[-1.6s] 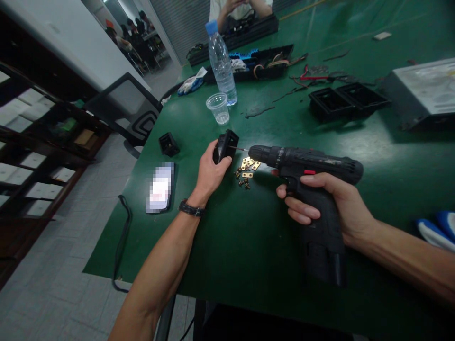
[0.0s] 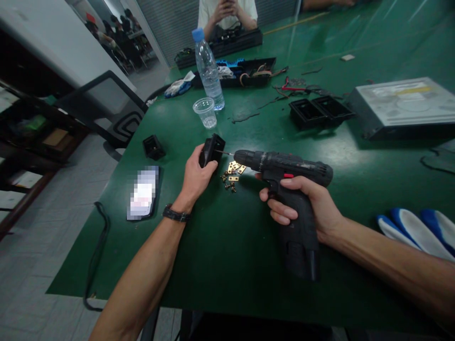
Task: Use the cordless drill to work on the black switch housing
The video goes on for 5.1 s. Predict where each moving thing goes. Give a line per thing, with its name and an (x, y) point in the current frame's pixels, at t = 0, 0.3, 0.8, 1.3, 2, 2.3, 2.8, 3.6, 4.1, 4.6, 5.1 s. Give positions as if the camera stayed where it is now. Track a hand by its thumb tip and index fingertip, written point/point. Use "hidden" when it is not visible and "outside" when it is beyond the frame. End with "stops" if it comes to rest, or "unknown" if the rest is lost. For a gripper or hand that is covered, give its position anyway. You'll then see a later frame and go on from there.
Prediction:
black cordless drill: (289, 179) (288, 184) (290, 185) (284, 190) (288, 205) (293, 200) (291, 188) (282, 201) (277, 199) (282, 201) (280, 208)
left hand: (215, 163)/(213, 147) (214, 163)/(213, 148) (214, 163)/(208, 147) (213, 158)/(203, 147) (216, 159)/(213, 151) (219, 159)/(212, 151) (212, 160)/(208, 152) (215, 158)/(212, 151) (215, 159)/(212, 154) (217, 159)/(213, 154) (218, 161)/(216, 155)
right hand: (283, 182)/(268, 187) (278, 195)/(262, 199) (278, 197)/(266, 208) (274, 201)/(259, 212) (268, 223)/(250, 223) (274, 220)/(263, 229) (278, 198)/(261, 210) (274, 216)/(253, 220) (275, 211)/(252, 218) (274, 220)/(253, 221) (266, 236)/(248, 228)

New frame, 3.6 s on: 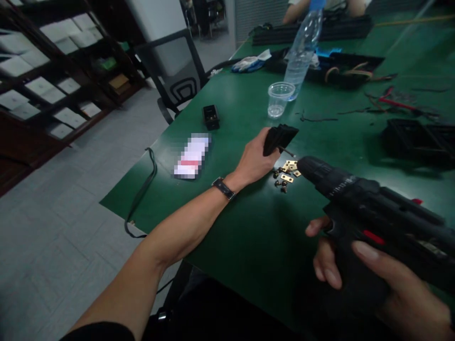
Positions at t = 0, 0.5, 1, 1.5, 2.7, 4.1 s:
black cordless drill: (380, 227) (379, 222) (387, 227) (386, 235) (386, 240) (352, 186)
black switch housing: (280, 138) (279, 138) (280, 139) (281, 141) (274, 142) (265, 125)
left hand: (278, 149)/(278, 140) (278, 150)/(278, 143) (282, 151)/(279, 144) (282, 154)/(281, 146) (279, 154)/(278, 142) (276, 136)/(271, 126)
right hand: (355, 238)/(320, 230) (363, 233)/(324, 227) (359, 242)/(325, 232) (351, 255)/(316, 235) (353, 255)/(318, 247) (322, 211)/(320, 210)

